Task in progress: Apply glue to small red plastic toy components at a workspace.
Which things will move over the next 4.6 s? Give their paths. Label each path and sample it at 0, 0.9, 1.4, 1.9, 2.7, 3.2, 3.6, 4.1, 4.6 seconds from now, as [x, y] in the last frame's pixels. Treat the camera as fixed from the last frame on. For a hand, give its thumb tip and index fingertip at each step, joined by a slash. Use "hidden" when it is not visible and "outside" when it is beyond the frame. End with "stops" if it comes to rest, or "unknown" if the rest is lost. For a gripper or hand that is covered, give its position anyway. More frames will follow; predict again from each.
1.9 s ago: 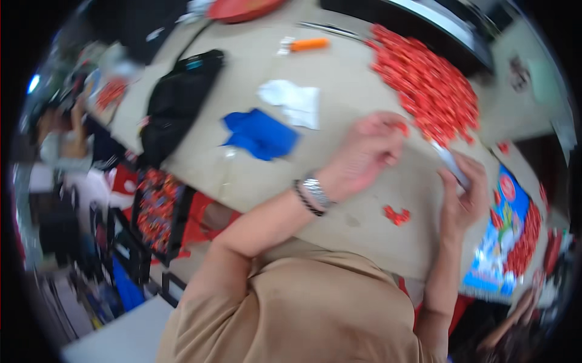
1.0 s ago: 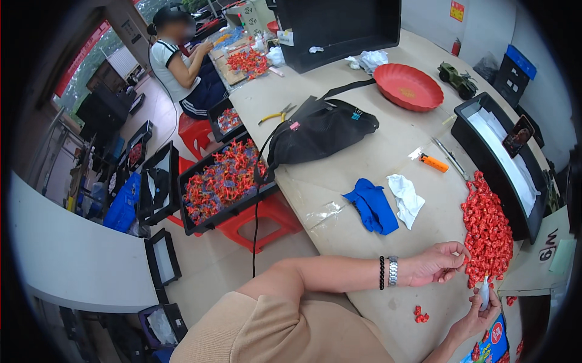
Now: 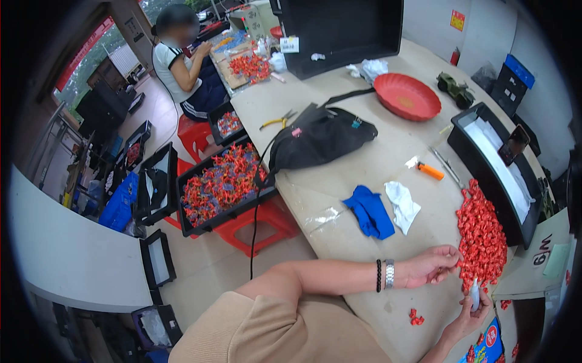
small red plastic toy part: [458, 263] [456, 259] [455, 253] stops
left hand: [458, 258]/[460, 261] [457, 251]/[455, 256] [454, 247]/[453, 256] [451, 246]/[451, 255] [454, 247]/[452, 257] [456, 247]/[452, 257] [455, 248]/[452, 257] [453, 251]/[453, 257] [450, 249]/[456, 254]

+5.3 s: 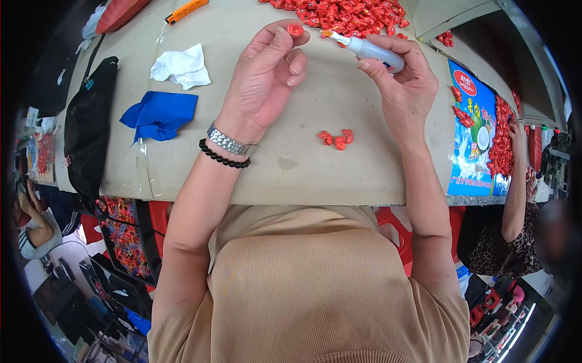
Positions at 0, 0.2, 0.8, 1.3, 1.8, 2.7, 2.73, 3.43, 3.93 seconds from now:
small red plastic toy part: [295, 30] [295, 31] [296, 31] [295, 32] [297, 33] [304, 36] [304, 37] [305, 37] [298, 33]
left hand: [278, 28]/[298, 25] [279, 28]/[299, 26] [280, 29]/[301, 27] [281, 29]/[299, 27] [281, 30]/[304, 27] [286, 32]/[310, 33] [287, 32]/[311, 33] [290, 35]/[305, 26] [289, 37]/[295, 22]

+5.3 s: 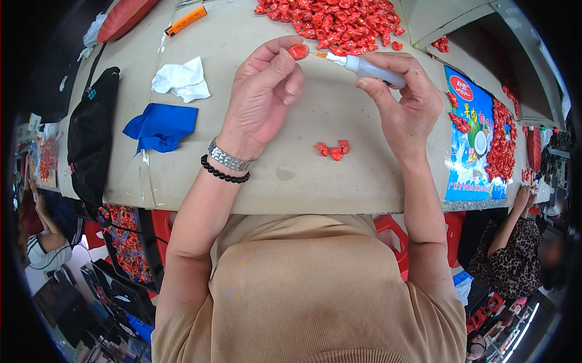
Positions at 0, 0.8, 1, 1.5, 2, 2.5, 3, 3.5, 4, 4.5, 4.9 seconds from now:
small white glue bottle: [371, 70] [369, 70] [369, 71] [372, 69] [369, 70] [378, 65] [407, 53] [365, 83] [364, 132] [371, 39] [376, 52]
small red plastic toy part: [298, 52] [298, 51] [302, 55] [303, 55] [292, 50] [291, 49] [263, 35] [242, 27] [247, 29] [284, 44] [296, 49]
small red plastic toy part: [344, 146] [344, 146] [344, 146] [344, 146] [344, 146] [344, 146] [344, 146] [344, 146] [342, 137] [327, 42] [333, 49]
left hand: [287, 51]/[299, 40] [286, 50]/[302, 45] [288, 52]/[307, 47] [290, 53]/[308, 48] [280, 48]/[300, 43] [277, 46]/[299, 43] [249, 37]/[269, 31] [226, 31]/[244, 25] [230, 33]/[249, 27] [266, 40]/[288, 41] [279, 46]/[299, 48]
right hand: [359, 77]/[370, 59] [355, 78]/[366, 58] [355, 79]/[368, 58] [358, 76]/[372, 57] [357, 78]/[369, 59] [366, 73]/[379, 52] [381, 47]/[387, 38] [343, 99]/[344, 97] [352, 142]/[346, 129] [333, 46]/[341, 39] [337, 55]/[332, 42]

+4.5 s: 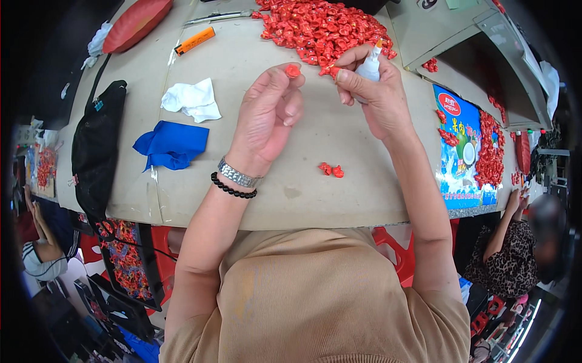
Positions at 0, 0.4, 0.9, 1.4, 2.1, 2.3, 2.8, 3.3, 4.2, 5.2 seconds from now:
small white glue bottle: [369, 68] [373, 79] [379, 81] [367, 88] [362, 88] [360, 91] [361, 91] [358, 98] [365, 98] [447, 95]
small red plastic toy part: [292, 71] [302, 76] [318, 85] [323, 92] [324, 100] [322, 101] [321, 94] [315, 85] [319, 87] hidden
small red plastic toy part: [332, 72] [337, 77] [341, 79] [334, 90] [331, 99] [328, 101] [328, 94] [327, 89] [331, 88] hidden
left hand: [276, 67]/[295, 69] [288, 73]/[304, 75] [310, 84]/[316, 81] [321, 90]/[321, 90] [319, 98]/[319, 100] [317, 99]/[316, 102] [319, 96]/[321, 100] [312, 89]/[313, 82] [320, 91]/[315, 76] [309, 61]/[284, 44]
right hand: [336, 74]/[342, 68] [339, 82]/[334, 69] [344, 80]/[344, 71] [339, 90]/[339, 82] [331, 95]/[336, 92] [327, 97]/[333, 95] [326, 95]/[340, 95] [324, 95]/[335, 86] [334, 93]/[339, 87] [430, 97]/[431, 87]

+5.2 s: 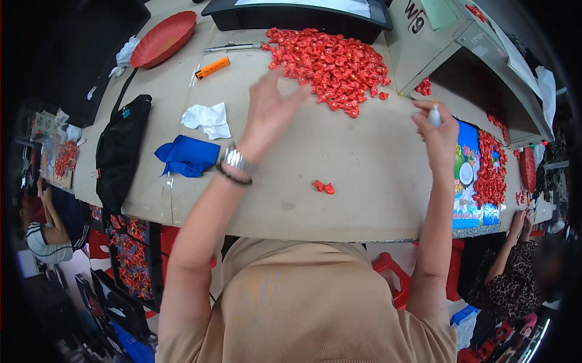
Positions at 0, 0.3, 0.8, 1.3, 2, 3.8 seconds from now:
small white glue bottle: [435, 115] [385, 103] [365, 95] [254, 41] [247, 11] hidden
slim metal utility knife: [233, 47] [233, 47] [233, 47] [231, 48] [209, 9] hidden
left hand: [304, 92]/[284, 76] [303, 69]/[276, 61] [312, 107]/[292, 95] [311, 113]/[298, 103] [307, 109]/[295, 103] [280, 72]/[275, 84]
right hand: [419, 118]/[419, 109] [365, 107]/[365, 97] [339, 100]/[339, 92] [258, 48]/[259, 43] [260, 15]/[251, 2] outside

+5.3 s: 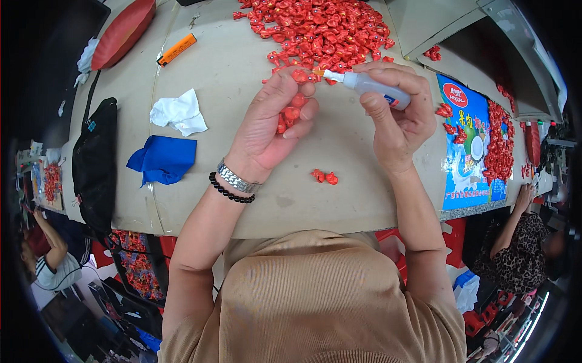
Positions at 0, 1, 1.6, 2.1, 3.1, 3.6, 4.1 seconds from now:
left hand: [286, 77]/[303, 72] [290, 78]/[300, 76] [286, 76]/[301, 79] [287, 75]/[303, 79] [291, 80]/[298, 65] [290, 79]/[293, 62] [288, 80]/[294, 62]
right hand: [360, 92]/[377, 73] [347, 95]/[363, 78] [347, 98]/[365, 80] [345, 99]/[363, 81] [348, 96]/[369, 79] [350, 97]/[370, 81] [362, 89]/[379, 73]

